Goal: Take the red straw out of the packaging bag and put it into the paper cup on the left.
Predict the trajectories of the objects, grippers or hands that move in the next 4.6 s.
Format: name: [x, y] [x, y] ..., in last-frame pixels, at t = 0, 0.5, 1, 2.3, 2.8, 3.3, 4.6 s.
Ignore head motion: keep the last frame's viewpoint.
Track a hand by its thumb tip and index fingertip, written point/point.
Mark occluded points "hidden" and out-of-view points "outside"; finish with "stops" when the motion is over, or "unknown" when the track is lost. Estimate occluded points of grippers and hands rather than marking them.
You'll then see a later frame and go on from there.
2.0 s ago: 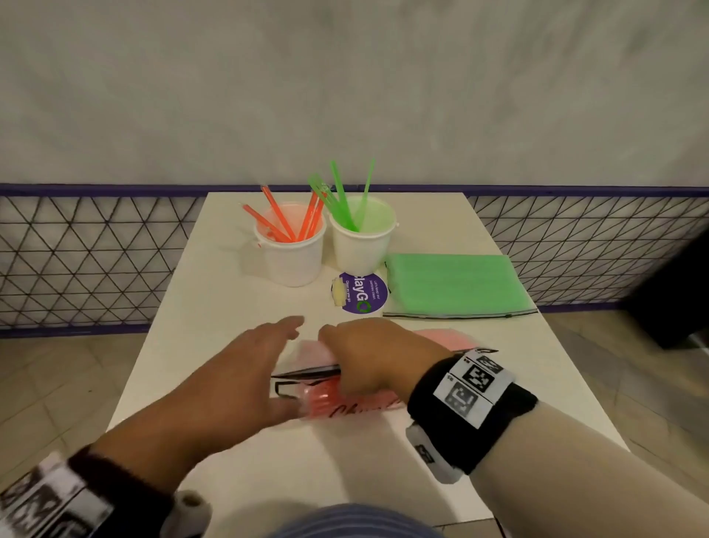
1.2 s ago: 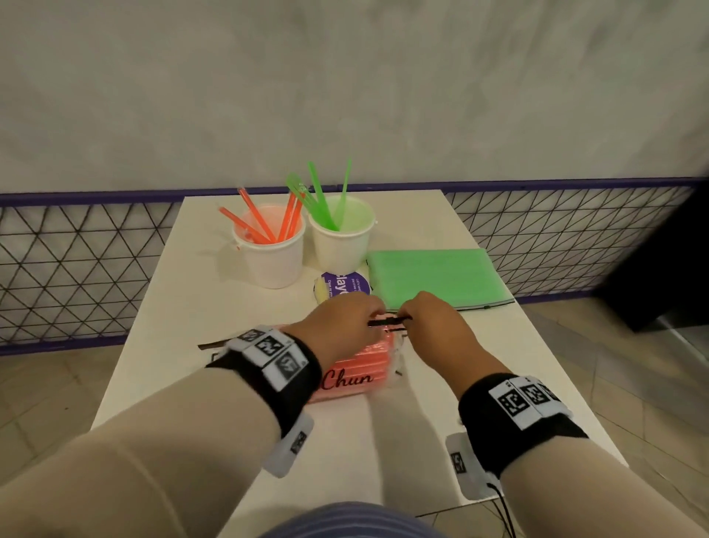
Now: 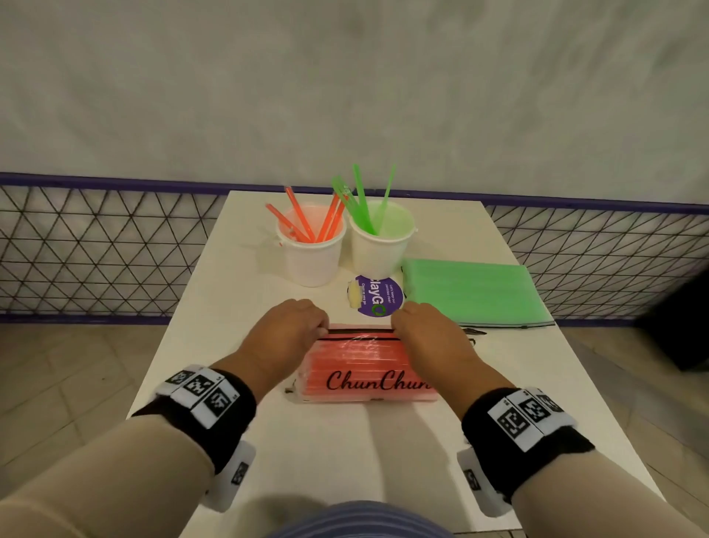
white cup with red straws: [312, 250] [312, 250] [312, 250] [312, 250] hidden hidden [330, 286]
left hand: [324, 327]/[324, 332] [314, 324]/[318, 326] [340, 320]/[343, 324] unknown
right hand: [413, 336]/[399, 332] [396, 340]/[384, 334] [383, 329]/[386, 341] unknown

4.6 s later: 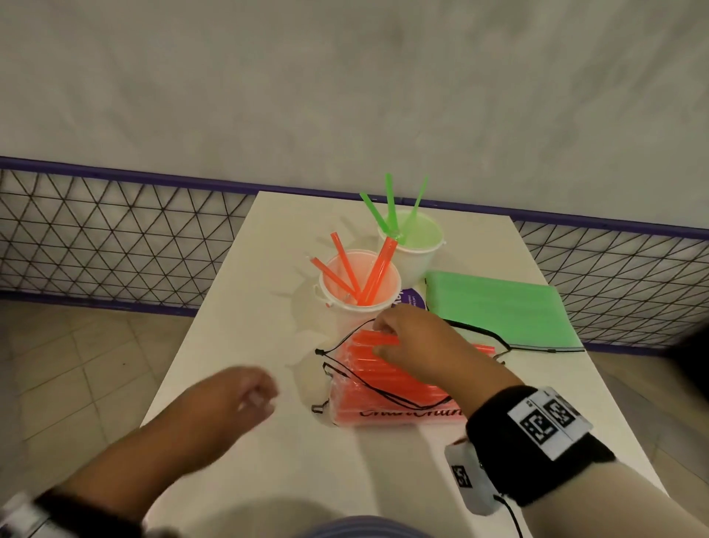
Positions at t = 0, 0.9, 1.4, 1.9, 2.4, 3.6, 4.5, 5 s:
clear zip bag of red straws: [404, 380] [407, 386] [383, 388] [379, 385] [379, 385] [379, 385] [385, 393] [384, 392]
white cup with red straws: [358, 297] [358, 297] [358, 297] [361, 296] [356, 305] [357, 313] stops
bunch of red straws: hidden [413, 363] [364, 331] [399, 227] [362, 275] [357, 278] stops

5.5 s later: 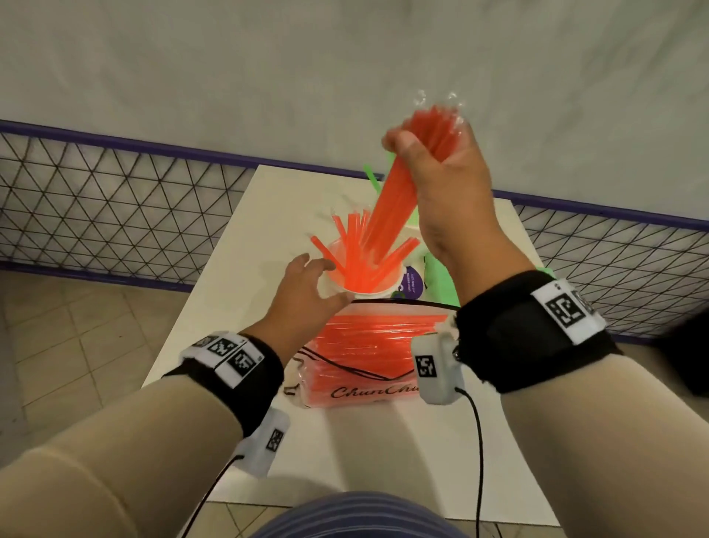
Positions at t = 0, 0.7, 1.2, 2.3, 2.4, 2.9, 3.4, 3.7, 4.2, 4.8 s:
bunch of red straws: [404, 183] [362, 251] hidden hidden hidden hidden hidden hidden hidden hidden
bunch of red straws: hidden hidden hidden [376, 339] [376, 339] [392, 268] [386, 252] hidden hidden hidden
left hand: [350, 294]/[337, 268] [357, 294]/[336, 288] [322, 302]/[315, 301] [318, 373]/[321, 314] [318, 370]/[331, 320] [334, 315]/[323, 288] [360, 301]/[343, 289] [359, 300]/[345, 285] [362, 306]/[343, 293] [336, 294]/[323, 276]
right hand: [398, 132]/[408, 117] [371, 244]/[378, 235] [359, 260]/[358, 254] [346, 350]/[339, 343] [347, 349]/[339, 344] [355, 232]/[356, 229] [382, 255]/[411, 237] [339, 260]/[409, 211] [338, 219]/[367, 210] [365, 221]/[423, 191]

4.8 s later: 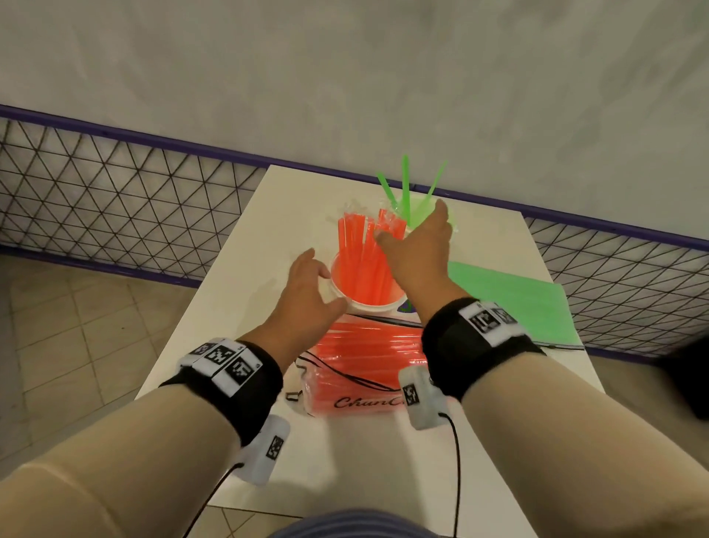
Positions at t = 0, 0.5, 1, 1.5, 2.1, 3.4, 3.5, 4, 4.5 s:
clear zip bag of red straws: [379, 367] [384, 370] [384, 374] [385, 373] [388, 371] [382, 375] [382, 373] [386, 379] [383, 381]
bunch of red straws: hidden [383, 345] [383, 354] [384, 353] [418, 231] hidden hidden hidden hidden
bunch of red straws: hidden hidden hidden hidden hidden hidden [380, 354] [380, 360] [379, 323]
left hand: [344, 301]/[332, 282] [327, 364]/[348, 345] [327, 383]/[333, 325] [326, 376]/[332, 320] [371, 308]/[350, 285] [334, 339]/[338, 344] [330, 364]/[339, 343] [325, 392]/[324, 321] [332, 373]/[335, 340]
right hand: [377, 229]/[437, 202] [341, 360]/[323, 338] [343, 369]/[342, 357] [354, 368]/[351, 366] [420, 198]/[426, 186] [351, 354]/[345, 356] [351, 354]/[342, 341] [345, 361]/[336, 348] [350, 328]/[347, 314]

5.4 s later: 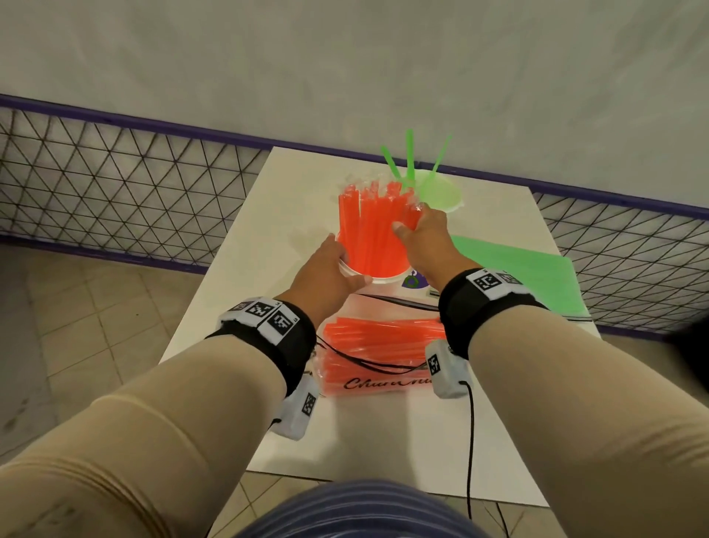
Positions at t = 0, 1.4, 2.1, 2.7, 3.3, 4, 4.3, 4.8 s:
bunch of red straws: hidden [389, 340] [383, 320] [425, 214] [400, 229] hidden hidden hidden
left hand: [372, 277]/[349, 267] [337, 361]/[340, 300] [334, 354]/[345, 312] [372, 283]/[353, 267] [367, 282]/[350, 269] [338, 329]/[338, 325] [336, 355]/[346, 330] [336, 338]/[336, 311]
right hand: [387, 219]/[402, 209] [350, 356]/[352, 318] [356, 325]/[357, 317] [417, 196]/[421, 183] [402, 236]/[399, 186] [378, 312]/[362, 300] [362, 354]/[357, 337] [359, 358]/[349, 342]

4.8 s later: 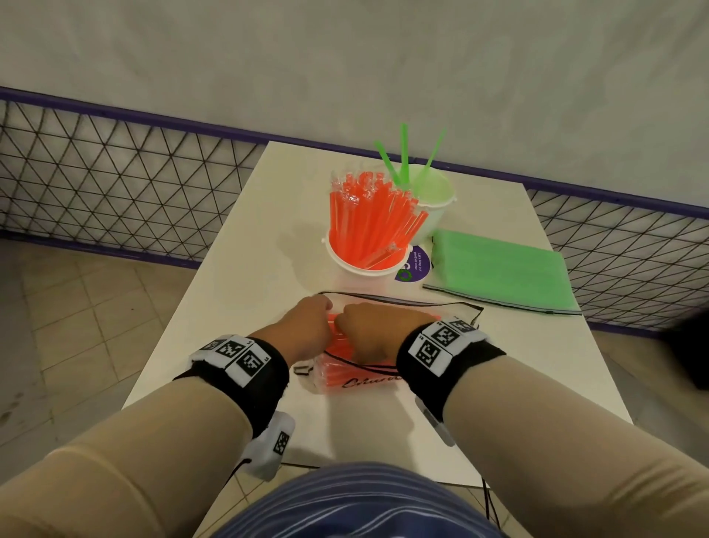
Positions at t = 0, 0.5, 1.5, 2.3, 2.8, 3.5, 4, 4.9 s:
bunch of red straws: [382, 331] [389, 330] [448, 187] [392, 227] hidden hidden hidden hidden
bunch of red straws: hidden hidden hidden hidden hidden [379, 336] [380, 351] [415, 257]
left hand: [328, 329]/[328, 302] [318, 339]/[326, 302] [368, 277]/[350, 252] [368, 271]/[349, 263] [367, 273]/[348, 264] [330, 343]/[337, 320] [332, 374]/[335, 312] [348, 308]/[326, 306]
right hand: [350, 349]/[342, 333] [363, 329]/[352, 330] [433, 141]/[443, 130] [377, 251]/[397, 234] [370, 250]/[360, 223] [352, 344]/[346, 333] [346, 365]/[349, 340] [384, 225]/[388, 200]

